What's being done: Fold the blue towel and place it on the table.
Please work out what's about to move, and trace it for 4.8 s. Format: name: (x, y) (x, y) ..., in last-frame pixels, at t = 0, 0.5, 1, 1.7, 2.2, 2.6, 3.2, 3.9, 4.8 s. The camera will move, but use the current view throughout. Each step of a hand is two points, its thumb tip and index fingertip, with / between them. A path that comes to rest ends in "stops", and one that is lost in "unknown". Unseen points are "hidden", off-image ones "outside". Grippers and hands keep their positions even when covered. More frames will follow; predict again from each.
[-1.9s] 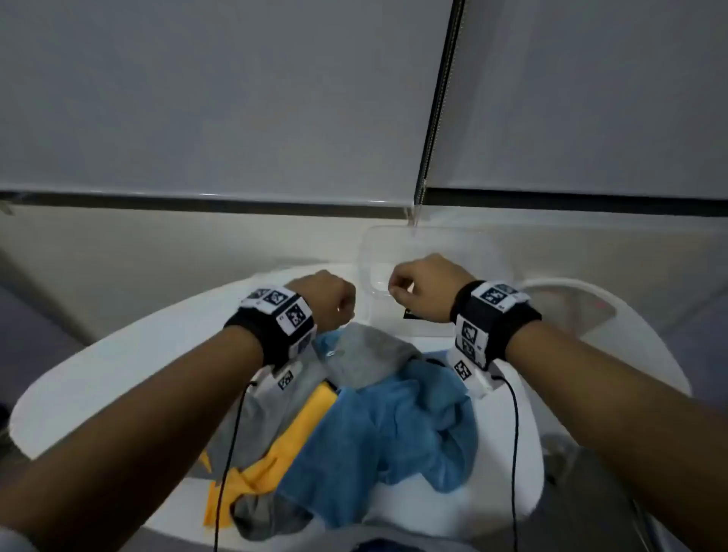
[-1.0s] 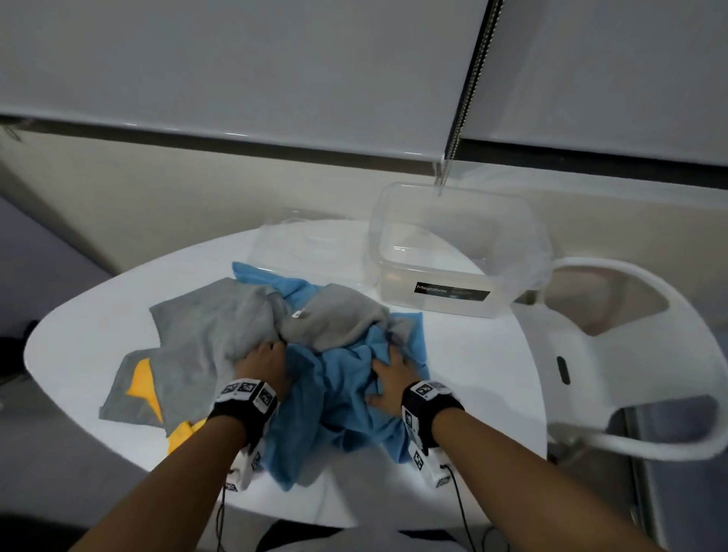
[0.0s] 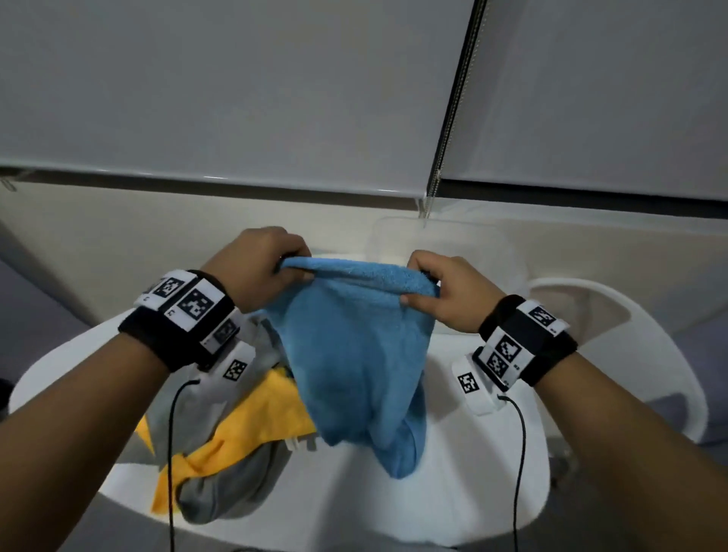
blue towel: (355, 347) (354, 276) (356, 304) (386, 356) (383, 420) (382, 418) (382, 416) (383, 413) (386, 412)
left hand: (314, 273)/(307, 270) (244, 143)/(236, 135) (227, 227)/(222, 223) (291, 310)/(288, 314) (296, 450)/(285, 452) (292, 441)/(290, 436) (301, 407)/(298, 406) (303, 398)/(300, 396) (332, 338)/(330, 331)
right hand: (404, 299)/(415, 289) (453, 250)/(472, 243) (483, 268)/(489, 267) (499, 349)/(498, 355) (477, 488)/(482, 493) (488, 492)/(492, 494) (477, 456)/(480, 458) (473, 450)/(471, 445) (461, 382)/(446, 367)

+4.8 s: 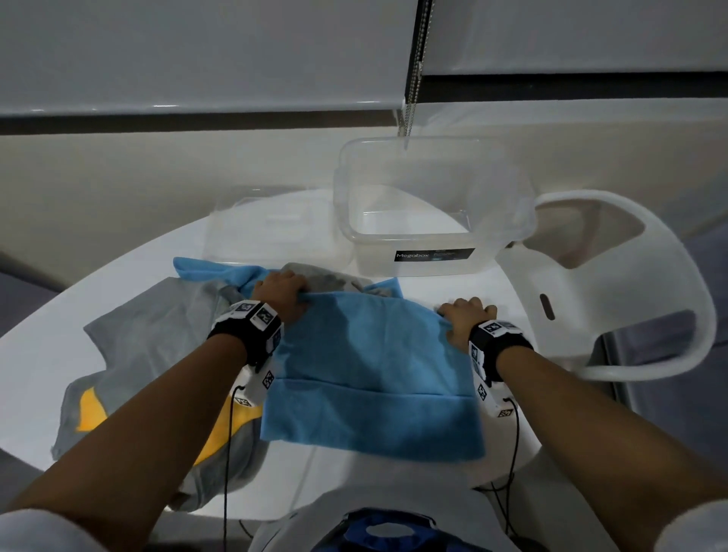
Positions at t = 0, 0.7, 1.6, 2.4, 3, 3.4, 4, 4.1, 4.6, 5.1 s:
blue towel: (373, 376) (373, 396) (373, 401) (375, 411) (376, 411) (374, 410) (353, 376) stops
left hand: (305, 301)/(303, 292) (272, 362)/(281, 358) (274, 436)/(267, 389) (265, 435)/(265, 411) (272, 389)/(272, 377) (274, 387)/(270, 387) (303, 269)/(307, 250) (316, 284)/(316, 263) (295, 388)/(284, 385) (332, 457)/(327, 411)
right hand: (455, 331)/(438, 315) (484, 384)/(472, 381) (471, 444)/(477, 406) (485, 470)/(489, 450) (471, 434)/(476, 402) (453, 408)/(456, 358) (430, 423)/(433, 419) (432, 426)/(436, 418) (410, 433)/(408, 419) (422, 416)/(419, 391)

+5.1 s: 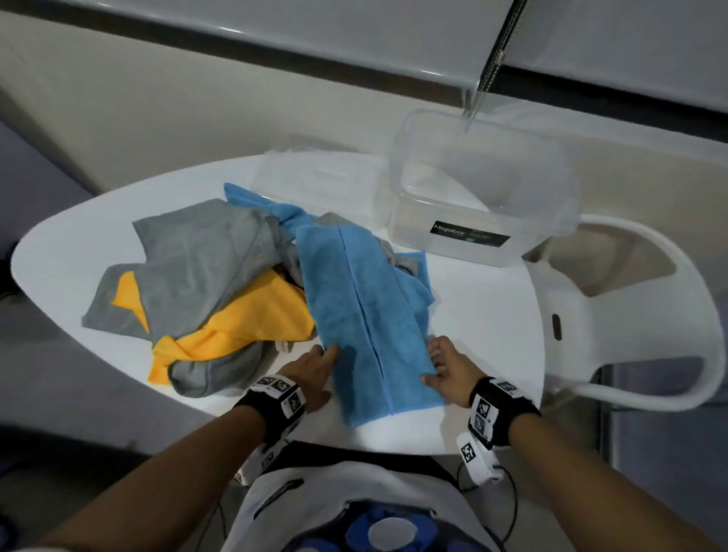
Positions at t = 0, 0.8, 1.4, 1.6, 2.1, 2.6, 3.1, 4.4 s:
blue towel: (366, 324) (359, 341) (357, 319) (356, 320) (355, 316) (354, 315) (354, 332) (351, 351)
left hand: (330, 392)/(334, 352) (315, 400)/(320, 392) (303, 371)/(307, 369) (310, 374)/(309, 373) (300, 351)/(302, 349) (305, 345)/(300, 350) (306, 363)/(295, 365) (295, 385)/(310, 379)
right hand: (422, 377)/(425, 353) (418, 412)/(408, 404) (409, 373)/(410, 374) (403, 368)/(414, 377) (402, 353)/(420, 366) (398, 349)/(414, 351) (397, 373)/(407, 354) (419, 397)/(393, 395)

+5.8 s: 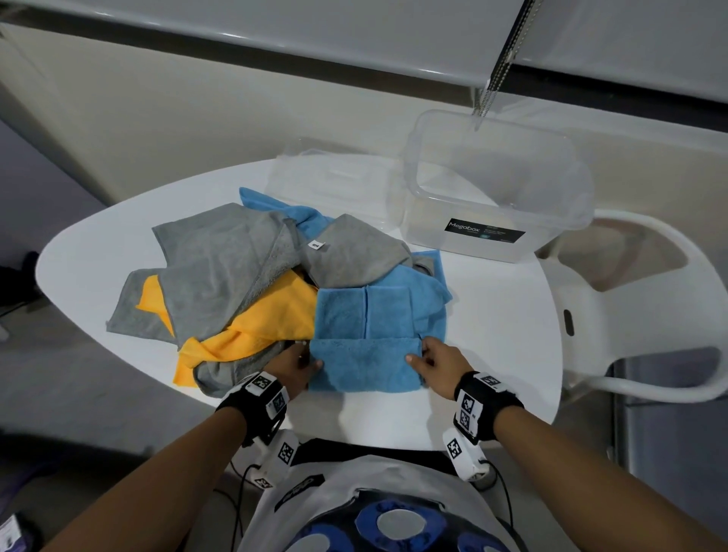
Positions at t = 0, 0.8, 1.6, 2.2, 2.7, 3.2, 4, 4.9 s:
blue towel: (365, 341) (370, 350) (371, 340) (368, 342) (383, 340) (474, 311) (499, 281) (499, 285)
left hand: (322, 360)/(312, 361) (318, 362)/(329, 358) (328, 344)/(322, 354) (327, 344)/(311, 332) (344, 327)/(337, 322) (440, 287)/(433, 270) (466, 278)/(468, 269) (482, 298)/(480, 262)
right hand: (406, 355)/(418, 358) (412, 365)/(424, 346) (419, 359)/(422, 356) (401, 339)/(417, 316) (416, 321)/(420, 320) (516, 302)/(526, 293) (531, 297)/(540, 281) (514, 305)/(529, 274)

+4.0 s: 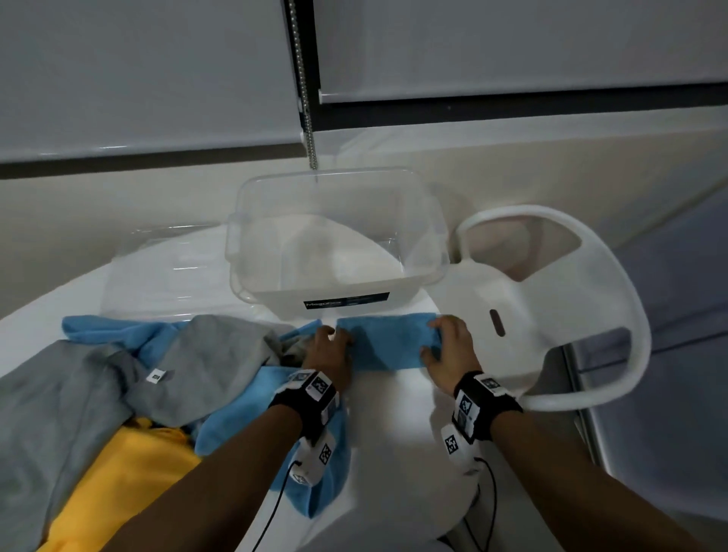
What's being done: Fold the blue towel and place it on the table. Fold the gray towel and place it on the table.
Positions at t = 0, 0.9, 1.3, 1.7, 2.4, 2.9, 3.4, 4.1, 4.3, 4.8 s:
gray towel: (55, 421) (55, 421) (55, 421) (50, 422) (52, 412) (123, 336) (55, 294) (203, 364) (230, 375) (256, 392)
left hand: (348, 353)/(351, 338) (374, 368)/(364, 325) (303, 385)/(312, 365) (107, 450)/(122, 427) (13, 489)/(45, 454) outside outside outside outside (86, 397)/(99, 384)
right hand: (424, 351)/(430, 328) (410, 364)/(419, 321) (344, 394)/(342, 377) (192, 447)/(193, 430) (88, 454)/(69, 439) (143, 324)/(138, 310) (145, 235)/(111, 230) (298, 266)/(286, 273) (339, 313)/(322, 319) (334, 385)/(335, 395)

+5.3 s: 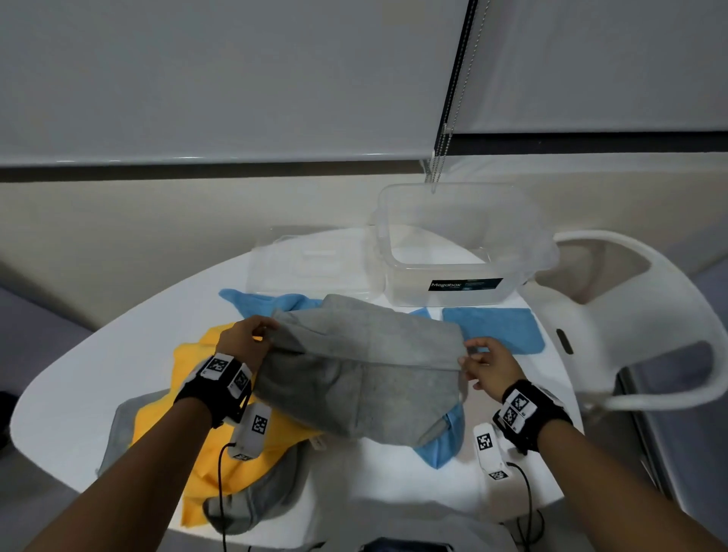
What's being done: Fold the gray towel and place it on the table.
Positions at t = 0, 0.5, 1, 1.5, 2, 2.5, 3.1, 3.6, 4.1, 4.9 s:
gray towel: (364, 370) (361, 374) (381, 383) (402, 384) (421, 412) (414, 417) (413, 415) (417, 428) (415, 425) (414, 418)
left hand: (269, 337)/(276, 325) (276, 384)/(258, 366) (285, 395)/(297, 395) (310, 423)/(321, 415) (330, 484)/(334, 465) (317, 515)/(325, 492) (323, 473)/(318, 469) (315, 477)/(316, 480) (313, 463)/(305, 452) (295, 410)/(296, 420)
right hand: (460, 359)/(467, 348) (447, 391)/(457, 393) (480, 377)/(489, 381) (509, 404)/(502, 405) (524, 423)/(515, 424) (525, 457)/(514, 450) (511, 441)/(525, 446) (517, 429)/(539, 438) (505, 408)/(506, 394) (494, 349)/(496, 356)

